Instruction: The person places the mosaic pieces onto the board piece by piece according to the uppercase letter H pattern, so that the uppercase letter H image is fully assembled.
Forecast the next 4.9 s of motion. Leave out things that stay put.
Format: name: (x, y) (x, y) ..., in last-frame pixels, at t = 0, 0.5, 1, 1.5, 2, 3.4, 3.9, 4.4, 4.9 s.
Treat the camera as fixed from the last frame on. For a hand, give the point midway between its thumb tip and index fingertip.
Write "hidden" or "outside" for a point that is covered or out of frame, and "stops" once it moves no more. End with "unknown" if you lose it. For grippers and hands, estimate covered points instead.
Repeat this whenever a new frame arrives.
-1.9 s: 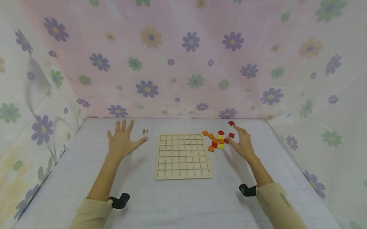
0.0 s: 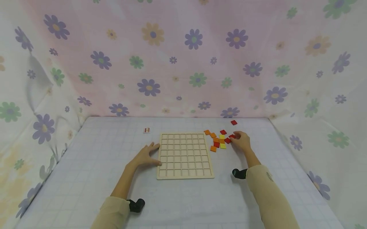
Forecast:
red square mosaic tile: (232, 136) (232, 137) (217, 135) (196, 137) (179, 138) (171, 141) stops
right hand: (236, 136) (236, 138) (221, 137) (198, 138) (182, 139) (172, 141) (176, 139) (200, 135) (227, 132)

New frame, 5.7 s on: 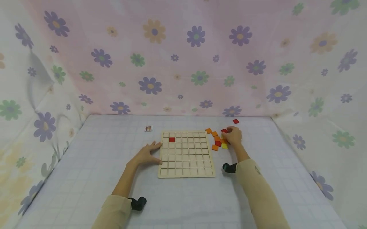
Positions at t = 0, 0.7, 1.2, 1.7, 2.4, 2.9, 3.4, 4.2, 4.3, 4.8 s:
red square mosaic tile: (224, 130) (206, 133) (182, 141) (171, 144) stops
red square mosaic tile: (230, 141) (230, 141) (230, 141) (230, 141) (230, 141) (230, 141) (231, 140) (232, 140) (232, 140) (222, 137)
right hand: (229, 131) (210, 134) (185, 142) (175, 146) (174, 146) (182, 143) (218, 137) (235, 140) (235, 140) (225, 137)

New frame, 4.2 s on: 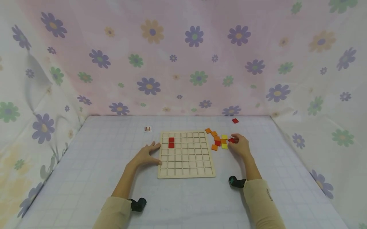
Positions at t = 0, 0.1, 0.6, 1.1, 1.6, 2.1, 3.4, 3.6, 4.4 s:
red square mosaic tile: (232, 140) (232, 140) (221, 137) (193, 138) (173, 144) (167, 151) (168, 150) (168, 150) (171, 152)
right hand: (234, 139) (234, 140) (224, 137) (196, 139) (176, 145) (170, 152) (168, 152) (168, 152) (173, 153)

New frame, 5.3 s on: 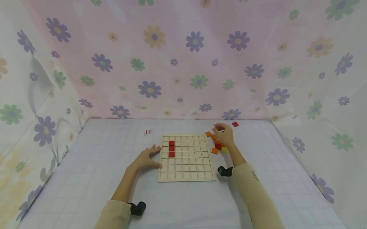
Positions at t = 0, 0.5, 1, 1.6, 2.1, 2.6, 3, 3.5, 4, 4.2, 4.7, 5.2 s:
red square mosaic tile: (235, 124) (235, 124) (234, 125) (232, 126) (230, 127) (231, 130) (230, 133) (229, 134) (224, 133) (218, 134) (199, 143) (180, 156)
right hand: (217, 127) (236, 125) (236, 125) (234, 126) (233, 127) (233, 129) (232, 132) (233, 134) (227, 133) (222, 134) (203, 145) (183, 158)

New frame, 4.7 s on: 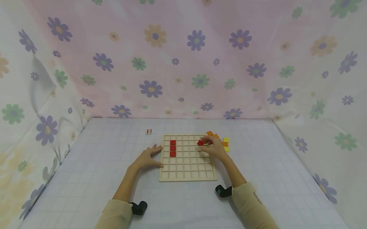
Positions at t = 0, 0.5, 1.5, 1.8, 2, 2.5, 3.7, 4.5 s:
red square mosaic tile: (201, 143) (181, 156) (172, 160) stops
red square mosaic tile: (219, 146) (219, 146) (219, 146) (219, 146) (219, 146) hidden (219, 147) (198, 146)
right hand: (204, 144) (185, 157) (174, 162) (174, 161) (176, 160) (205, 147) (223, 147) (203, 147)

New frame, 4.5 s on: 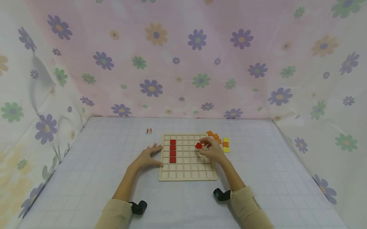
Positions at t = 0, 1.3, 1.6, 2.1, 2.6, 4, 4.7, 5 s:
red square mosaic tile: (198, 146) (171, 167) stops
right hand: (203, 147) (174, 167) (173, 168) (173, 169) (179, 165) (229, 140) stops

